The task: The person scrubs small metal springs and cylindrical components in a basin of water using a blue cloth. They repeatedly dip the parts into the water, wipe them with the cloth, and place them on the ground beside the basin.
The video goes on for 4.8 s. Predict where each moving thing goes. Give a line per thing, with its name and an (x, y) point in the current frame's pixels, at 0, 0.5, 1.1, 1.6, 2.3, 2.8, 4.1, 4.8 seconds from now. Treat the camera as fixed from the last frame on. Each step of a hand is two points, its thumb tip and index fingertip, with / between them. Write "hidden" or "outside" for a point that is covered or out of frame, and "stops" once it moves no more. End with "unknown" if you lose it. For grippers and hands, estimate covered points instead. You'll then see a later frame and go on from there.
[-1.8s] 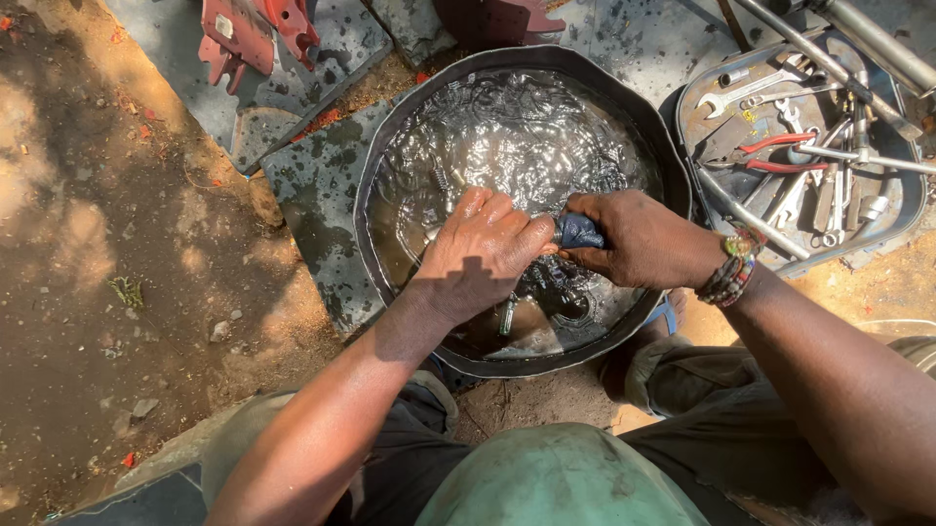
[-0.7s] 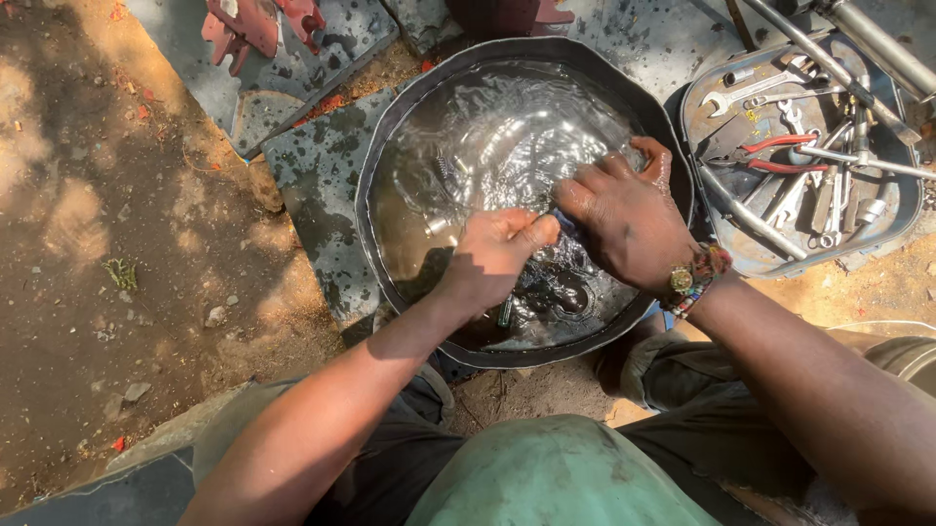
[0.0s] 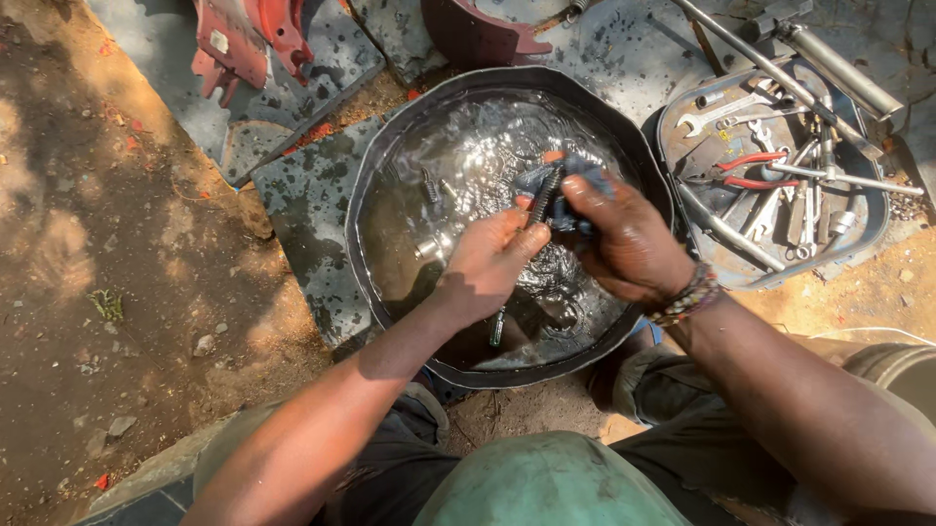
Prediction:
blue cloth: (570, 190) (602, 171) (620, 171) (598, 169) (585, 165) (611, 151) (581, 170) (585, 169)
long metal spring with hooked ends: (544, 197) (570, 206) (520, 173) (548, 219) (546, 221) (542, 233) stops
left hand: (549, 231)/(551, 239) (570, 220)/(579, 237) (535, 185)/(541, 176) (570, 227)/(568, 213) (563, 227)/(559, 196) (569, 241)/(569, 232) (553, 232)/(544, 211) (552, 208)/(561, 223)
right hand: (577, 184)/(553, 168) (584, 150)/(572, 168) (591, 188)/(596, 178) (565, 184)/(578, 185) (563, 177)/(576, 192) (595, 159)/(599, 162) (567, 185)/(570, 176) (568, 178)/(574, 176)

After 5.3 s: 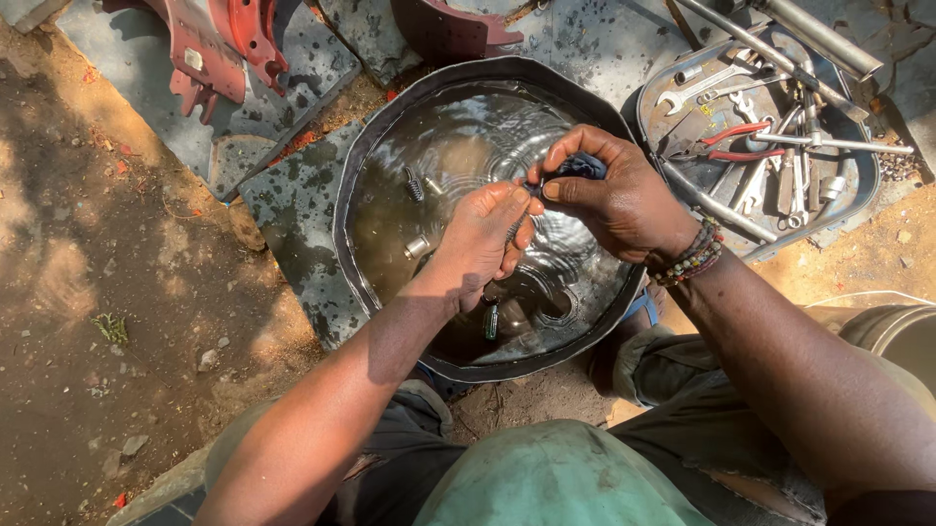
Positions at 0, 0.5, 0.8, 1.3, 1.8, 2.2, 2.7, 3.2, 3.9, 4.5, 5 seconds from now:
blue cloth: (579, 168) (589, 160) (635, 122) (543, 185) (519, 185) (576, 154) (522, 180) (485, 198) hidden hidden hidden
long metal spring with hooked ends: (516, 224) (512, 216) (487, 231) (496, 218) (458, 218) (466, 218) (434, 230) (418, 234) (414, 218) (447, 227) (431, 224)
left hand: (525, 191)/(538, 214) (528, 194)/(532, 195) (505, 190)/(505, 188) unknown
right hand: (547, 191)/(546, 163) (557, 180)/(557, 154) (600, 127)/(605, 106) (514, 208)/(507, 177) (480, 197)/(477, 173) (568, 134)/(560, 138) (542, 223)/(547, 195) (490, 178)/(484, 170) (464, 229)/(455, 206) (466, 247)/(476, 251) (459, 262)/(466, 274)

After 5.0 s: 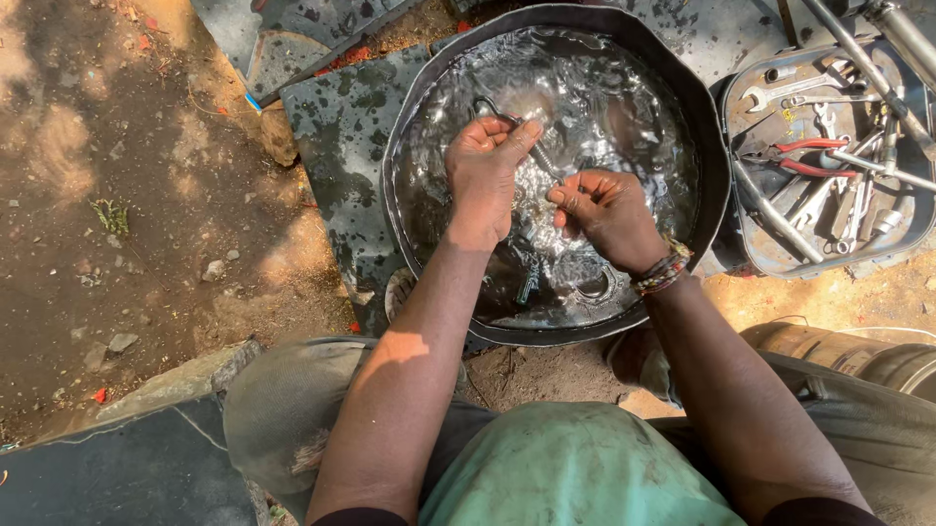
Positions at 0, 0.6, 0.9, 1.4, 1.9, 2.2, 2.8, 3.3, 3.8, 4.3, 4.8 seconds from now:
long metal spring with hooked ends: (532, 148) hidden hidden hidden hidden hidden (449, 125) (236, 132) (281, 138) (273, 175) hidden
left hand: (532, 131)/(525, 125) (506, 166)/(493, 165) (507, 160)/(498, 164) (500, 172)/(496, 175) (499, 178)/(494, 181) (499, 183)/(495, 183) (468, 163)/(464, 160) (235, 168)/(246, 173) (280, 178)/(288, 170) (282, 203)/(284, 208) (310, 228)/(315, 225)
right hand: (554, 193)/(555, 209) (603, 176)/(603, 181) (577, 183)/(582, 198) (567, 194)/(568, 203) (570, 185)/(566, 175) (568, 189)/(571, 196) (469, 166)/(459, 172) (397, 200)/(402, 171) (574, 248)/(578, 243) (550, 240)/(558, 236) (542, 243)/(550, 243)

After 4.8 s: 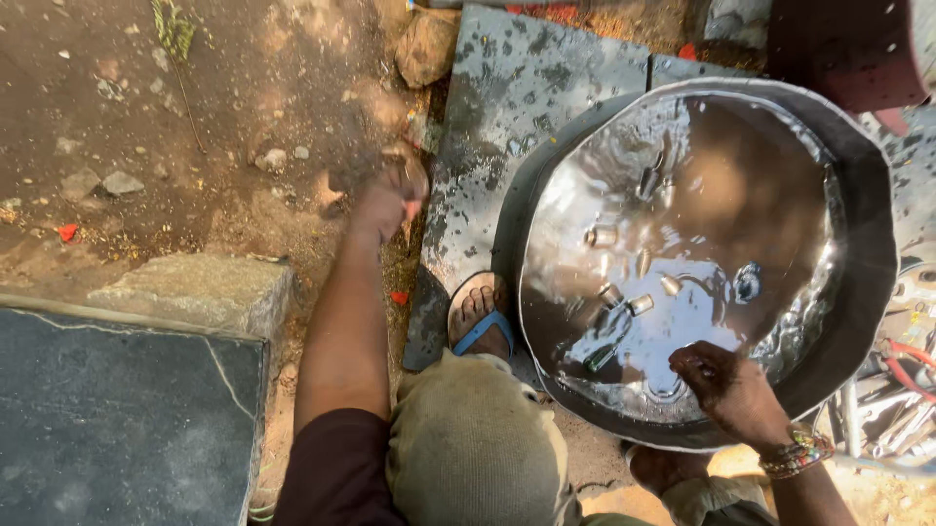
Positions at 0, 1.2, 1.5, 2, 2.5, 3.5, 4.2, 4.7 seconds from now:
long metal spring with hooked ends: hidden (361, 157) (391, 140) (382, 148) (524, 206) hidden hidden hidden
left hand: (414, 186)/(419, 184) (413, 183)/(415, 191) (376, 159)/(386, 165) (378, 144)/(389, 152) (497, 172)/(491, 182) (591, 214)/(585, 212) (580, 212)/(575, 214) (578, 214)/(573, 215)
right hand: (678, 367)/(677, 364) (680, 358)/(673, 352) (679, 357)/(675, 348) (666, 357)/(660, 352) (647, 329)/(651, 303) (690, 289)/(684, 292) (694, 284)/(691, 291) (695, 278)/(695, 287)

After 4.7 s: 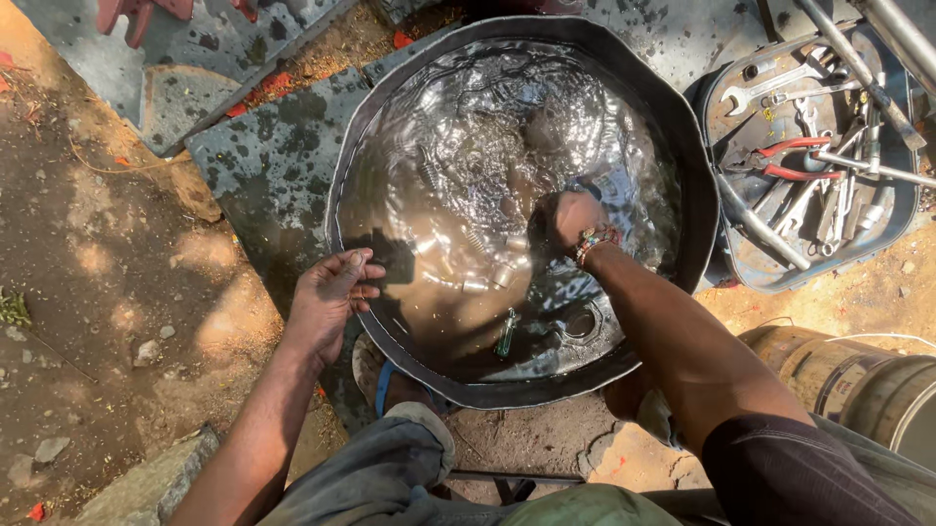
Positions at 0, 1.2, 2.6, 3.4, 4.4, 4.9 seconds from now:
blue cloth: (584, 188) (584, 188) (619, 233) (598, 220) (322, 294) (281, 296)
long metal spring with hooked ends: hidden (343, 273) (195, 249) (275, 256) (360, 271) (601, 269)
left hand: (358, 261)/(368, 257) (372, 300)/(385, 293) (214, 293)/(226, 294) (286, 300)/(298, 301) (340, 298)/(326, 277) (282, 217)/(288, 207)
right hand: (555, 208)/(563, 214) (360, 321)/(361, 306) (615, 234)/(611, 217) (635, 175)/(621, 221) (342, 288)/(326, 259) (580, 283)/(562, 275)

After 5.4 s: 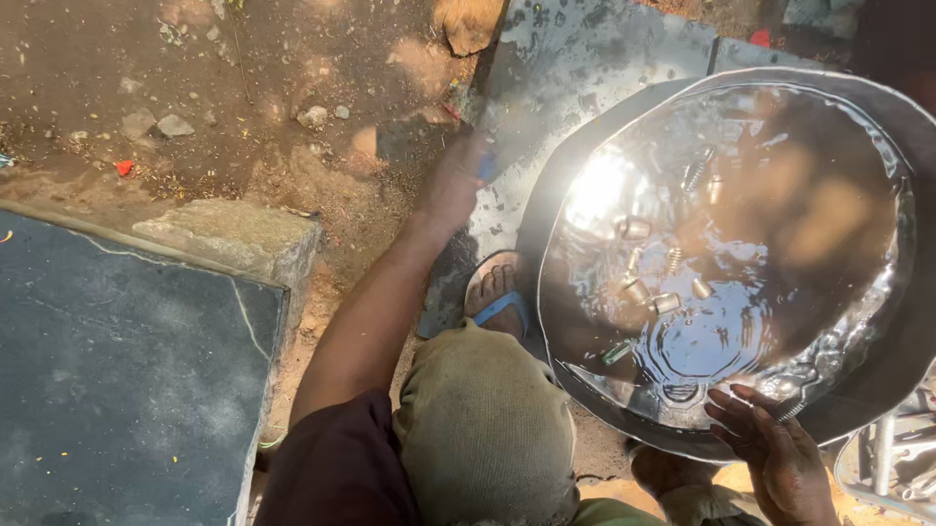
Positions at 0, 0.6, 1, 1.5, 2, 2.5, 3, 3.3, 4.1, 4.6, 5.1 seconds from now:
blue cloth: (486, 167) (473, 130) (465, 107) (461, 121) (457, 136) (453, 150) (565, 146) (671, 272) hidden hidden hidden
long metal spring with hooked ends: (787, 409) (770, 387) (790, 405) (760, 414) (741, 404) (730, 390) (794, 323) (753, 289) (622, 183) (587, 121) (536, 32)
left hand: (474, 178)/(482, 166) (510, 192)/(523, 166) (465, 122)/(462, 105) (485, 116)/(497, 122) (519, 45)/(518, 32) (461, 157)/(465, 133) (573, 164)/(571, 144) (670, 279)/(689, 263) (617, 203)/(620, 178) (611, 215)/(610, 208) (508, 90)/(516, 89)
right hand: (764, 415)/(740, 394) (753, 393)/(730, 384) (767, 405)/(750, 394) (742, 417)/(722, 409) (723, 411)/(708, 399) (714, 405)/(707, 399) (779, 337)/(789, 335) (760, 312)/(757, 320) (661, 275)/(685, 235) (758, 319)/(766, 300) (739, 324)/(749, 315)

